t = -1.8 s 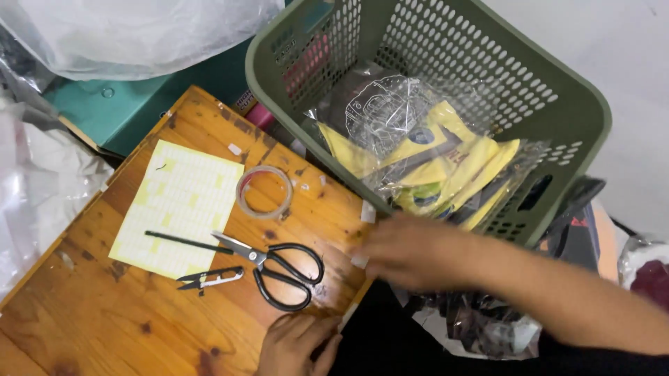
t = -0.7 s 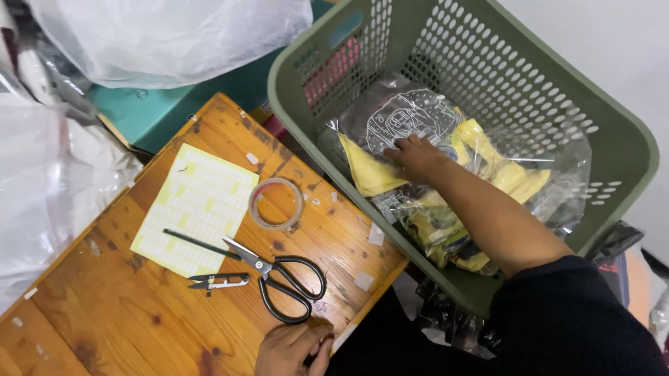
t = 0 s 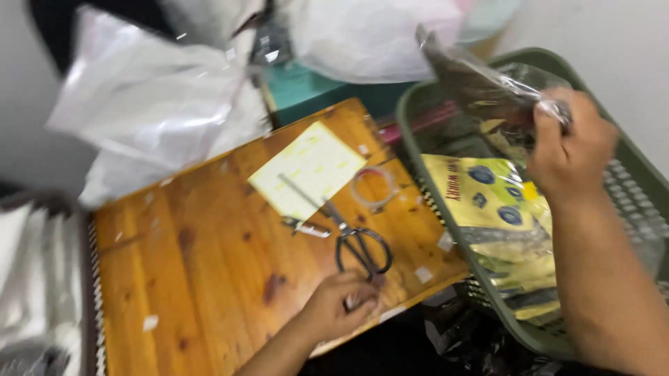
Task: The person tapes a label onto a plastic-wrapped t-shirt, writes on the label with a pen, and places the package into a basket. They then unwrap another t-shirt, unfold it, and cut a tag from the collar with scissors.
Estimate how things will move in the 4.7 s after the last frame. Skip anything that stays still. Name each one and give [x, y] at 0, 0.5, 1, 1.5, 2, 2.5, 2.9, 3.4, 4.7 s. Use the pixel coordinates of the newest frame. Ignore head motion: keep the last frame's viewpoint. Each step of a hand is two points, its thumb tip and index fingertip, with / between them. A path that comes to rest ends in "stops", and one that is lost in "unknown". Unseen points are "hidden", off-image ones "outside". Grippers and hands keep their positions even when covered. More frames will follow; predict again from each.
dark gray printed t-shirt: [491, 89] [161, 304] [172, 278] [190, 264] [176, 277] [207, 257] [211, 258] [200, 264] [213, 248]
clear plastic shirt bag with small sticker: [497, 89] [165, 307] [177, 281] [195, 267] [185, 279] [207, 258] [214, 264] [209, 268] [224, 263]
small thread snips: [306, 227] [306, 227] [294, 221] [324, 211] stops
dark green pencil: [300, 193] [300, 193] [297, 193] [318, 187] stops
yellow sheet of labels: [307, 172] [307, 172] [304, 171] [322, 161] stops
left hand: [374, 298]/[376, 290] [120, 341]/[171, 292] [101, 318]/[123, 276] [156, 285]/[171, 244] [147, 273]/[115, 257] [230, 301]/[230, 283] [257, 267]/[259, 231] [244, 258]/[255, 228] [284, 303]/[291, 291]
right hand: [544, 106]/[541, 97] outside [299, 256]/[289, 236] [264, 257]/[258, 233] [241, 270]/[236, 250] [276, 246]/[273, 226] [282, 241]/[276, 231] [277, 259]/[278, 252] [318, 284]/[316, 274]

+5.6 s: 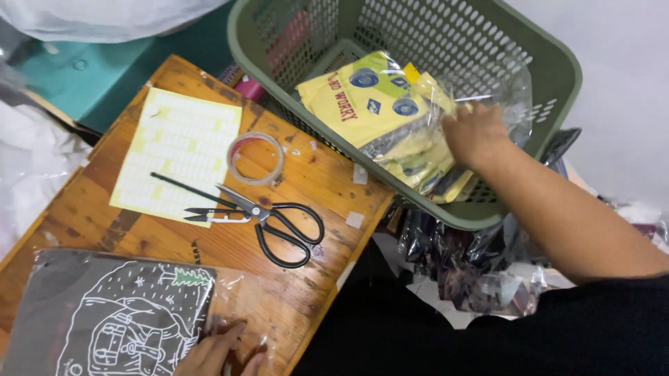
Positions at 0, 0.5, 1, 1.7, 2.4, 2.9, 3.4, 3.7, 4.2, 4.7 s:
dark gray printed t-shirt: [113, 319] [99, 350] outside outside outside [144, 369] [124, 369] [100, 353] [95, 346] [57, 374]
clear plastic shirt bag with small sticker: [141, 319] [142, 339] [168, 367] [168, 367] [163, 348] [193, 322] [196, 313] [176, 304] [167, 311] [153, 317]
empty clear plastic bag: [486, 110] [459, 94] [327, 169] outside outside outside outside stops
left hand: [260, 351]/[242, 322] [224, 375]/[200, 340] outside/[83, 285] outside outside outside outside outside outside outside
right hand: [459, 155]/[446, 120] [519, 68]/[519, 52] [579, 349]/[486, 175] outside outside outside outside outside/[119, 369] [197, 371]/[198, 359] outside

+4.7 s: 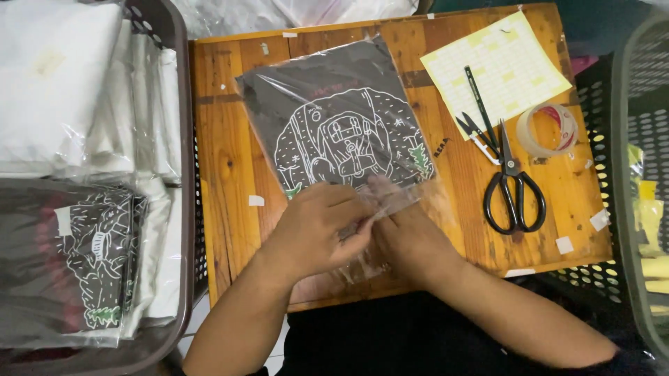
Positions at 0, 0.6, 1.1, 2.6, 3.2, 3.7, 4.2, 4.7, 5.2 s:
dark gray printed t-shirt: [334, 123] [340, 140] [390, 108] [402, 209] [402, 209] [409, 199] [392, 199] [385, 196] [360, 208]
clear plastic shirt bag with small sticker: [343, 151] [345, 165] [400, 115] [233, 193] [595, 146] hidden hidden hidden hidden
left hand: [378, 220]/[371, 220] [258, 131]/[224, 120] [247, 135]/[264, 125] unknown
right hand: [371, 225]/[359, 198] [372, 211]/[352, 186] [478, 146]/[447, 134] [480, 194]/[512, 154] [664, 142]/outside unknown

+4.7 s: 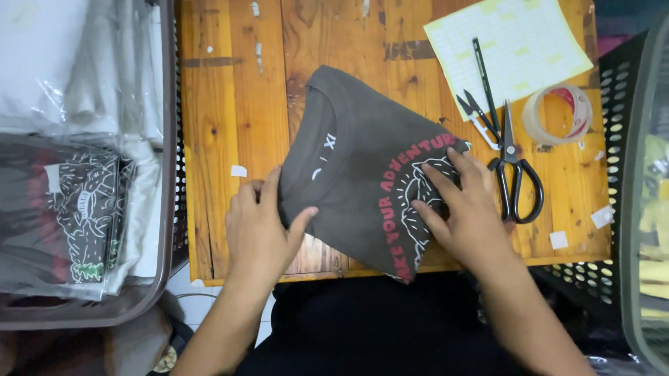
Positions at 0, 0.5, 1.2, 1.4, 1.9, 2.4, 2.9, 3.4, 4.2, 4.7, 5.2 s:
dark gray printed t-shirt: [371, 172] [344, 182] [353, 187] [348, 186] stops
left hand: [313, 210]/[276, 169] [302, 181]/[275, 143] [305, 122]/[285, 116] [303, 128]/[288, 134] [304, 144]/[306, 130] [300, 168]/[305, 162] [295, 171]/[299, 168] [285, 153]/[284, 155] [267, 126]/[275, 108] [276, 129]/[281, 124] [276, 124]/[279, 121]
right hand: [417, 202]/[427, 165] [407, 182]/[418, 148] [412, 123]/[440, 79] [407, 111]/[410, 75] [383, 146]/[383, 133] [379, 154]/[383, 150] [383, 160]/[385, 141] [383, 164]/[383, 144] [400, 144]/[403, 91] [440, 124]/[437, 82] [433, 108]/[430, 85]

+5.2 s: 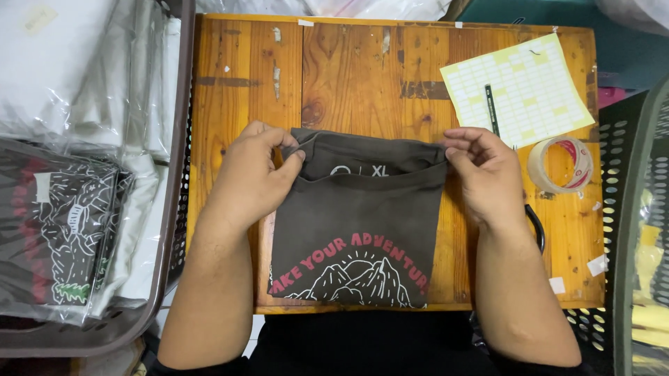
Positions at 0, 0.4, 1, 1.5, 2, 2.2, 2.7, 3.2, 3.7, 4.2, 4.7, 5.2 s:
dark gray printed t-shirt: [358, 221] [356, 220] [357, 223] [361, 222] [369, 214] [372, 214] [370, 214] [372, 217] [369, 220] [366, 221] [368, 228] [366, 229]
large black-handled scissors: [533, 221] [533, 221] [533, 221] [533, 221] [533, 221] [533, 221] [533, 221] [533, 221] [533, 221] [513, 204] [509, 214] [524, 223]
left hand: [294, 155]/[296, 151] [289, 158]/[294, 151] [312, 164]/[312, 142] [434, 180]/[445, 159] [417, 176]/[431, 164] [418, 174]/[431, 166] [431, 178]/[435, 167] [427, 174]/[432, 164] [427, 174]/[427, 165] [423, 174]/[430, 167] [428, 188]/[439, 187] [430, 186]/[437, 179]
right hand: [448, 151]/[447, 129] [451, 153]/[436, 150] [455, 158]/[456, 138] [453, 161]/[450, 151] [432, 192]/[441, 159] [430, 185]/[439, 162] [434, 180]/[432, 169] [432, 176]/[432, 174] [436, 168]/[428, 181] [492, 197]/[511, 190] [509, 240]/[538, 207] [502, 232]/[544, 207]

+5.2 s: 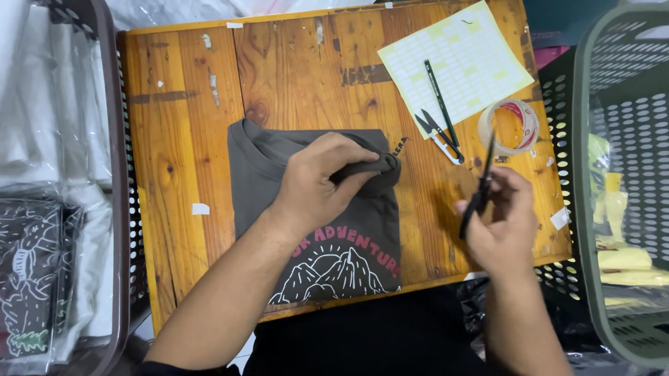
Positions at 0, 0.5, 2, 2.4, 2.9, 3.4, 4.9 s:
large black-handled scissors: [482, 188] [395, 161] [437, 205] [437, 204] [437, 200] [436, 199] [431, 193]
left hand: [374, 166]/[378, 157] [369, 170]/[373, 165] [374, 169]/[371, 164] [373, 172]/[374, 166] [372, 172]/[371, 170] [373, 175]/[371, 172] [369, 180]/[368, 177]
right hand: [460, 200]/[494, 169] [377, 177]/[397, 128] [419, 223]/[436, 176] [420, 216]/[438, 175] [420, 212]/[438, 172] [419, 210]/[437, 171] [414, 196]/[430, 163]

